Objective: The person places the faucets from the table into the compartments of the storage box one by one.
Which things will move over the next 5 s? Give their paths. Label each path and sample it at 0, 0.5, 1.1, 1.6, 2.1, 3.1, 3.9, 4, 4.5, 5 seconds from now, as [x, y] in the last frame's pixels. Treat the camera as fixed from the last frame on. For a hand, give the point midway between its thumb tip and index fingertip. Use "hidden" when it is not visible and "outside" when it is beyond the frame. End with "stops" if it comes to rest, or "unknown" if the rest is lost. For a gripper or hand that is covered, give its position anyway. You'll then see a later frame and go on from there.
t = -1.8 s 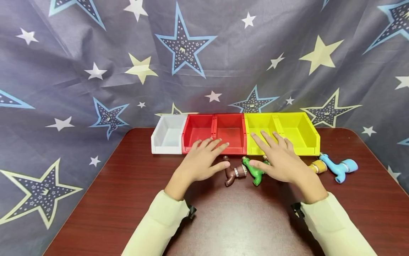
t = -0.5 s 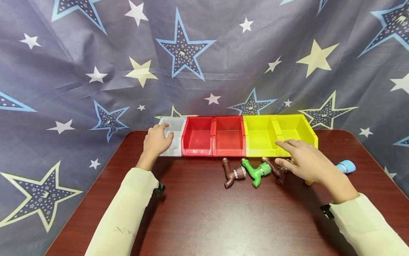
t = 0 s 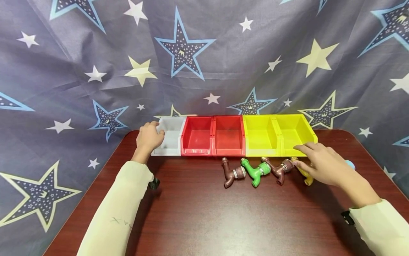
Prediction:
blue plastic faucet: [350, 164] [350, 164] [350, 164] [350, 164] [350, 164] [335, 168] [343, 161] [343, 159] [336, 144] [324, 137]
right hand: [287, 155] [301, 161] [314, 164] [321, 165] [321, 168] [321, 175] [328, 169] [328, 166] [320, 151] [309, 143]

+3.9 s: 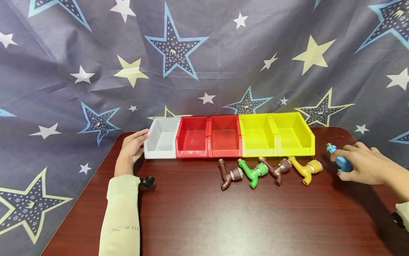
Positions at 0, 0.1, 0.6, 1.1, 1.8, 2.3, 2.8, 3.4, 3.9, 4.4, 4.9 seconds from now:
blue plastic faucet: [343, 163] [343, 161] [335, 145] [323, 138] [299, 132] [291, 134] [287, 136] stops
right hand: [326, 168] [326, 165] [318, 151] [306, 143] [285, 138] [279, 139] [275, 141] [274, 142] [274, 143] [274, 139] [273, 136]

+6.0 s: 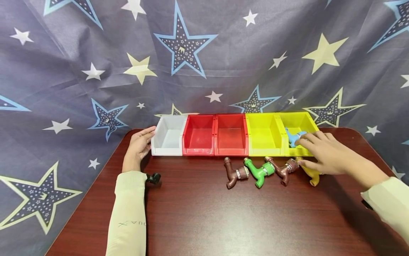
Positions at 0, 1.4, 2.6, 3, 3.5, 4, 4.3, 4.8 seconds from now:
yellow plastic faucet: [313, 174] [313, 174] [317, 178] [319, 174] [316, 163] [307, 154] [296, 143] [280, 136]
right hand: [290, 153] [300, 180] [305, 184] [306, 179] [304, 168] [296, 160] [287, 151] [271, 144]

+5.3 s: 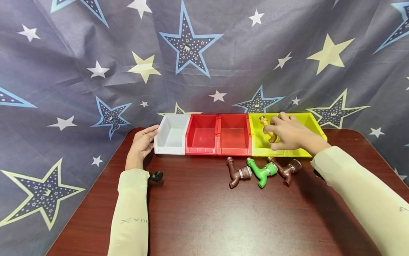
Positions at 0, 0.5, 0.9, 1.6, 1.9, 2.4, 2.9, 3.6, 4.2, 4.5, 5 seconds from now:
yellow plastic faucet: [271, 133] [264, 133] [260, 135] stops
right hand: [262, 140] [254, 138] [253, 140] [254, 143] [255, 144] [254, 143] [253, 140] [263, 147] [271, 163] [276, 173] [280, 182]

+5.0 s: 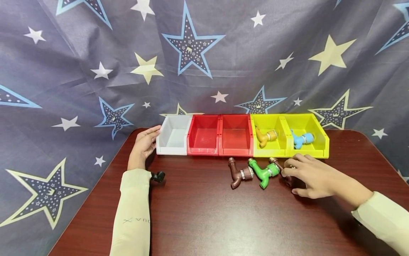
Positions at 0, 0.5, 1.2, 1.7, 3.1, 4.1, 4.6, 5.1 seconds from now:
brown plastic faucet: [288, 178] [290, 181] [292, 181] [292, 181] [283, 162] [252, 140] [239, 134] [232, 133]
right hand: [282, 183] [283, 182] [280, 182] [281, 183] [275, 167] [246, 148] [232, 141] [224, 138]

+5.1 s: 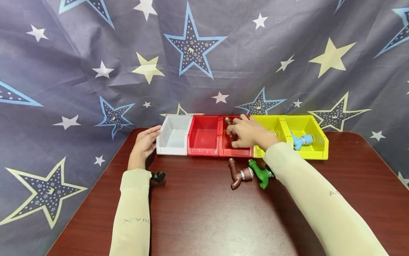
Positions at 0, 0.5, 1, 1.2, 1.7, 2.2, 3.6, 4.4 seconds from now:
right hand: [225, 139] [222, 142] [222, 143] [222, 143] [224, 143] [222, 138] [248, 168] [262, 163]

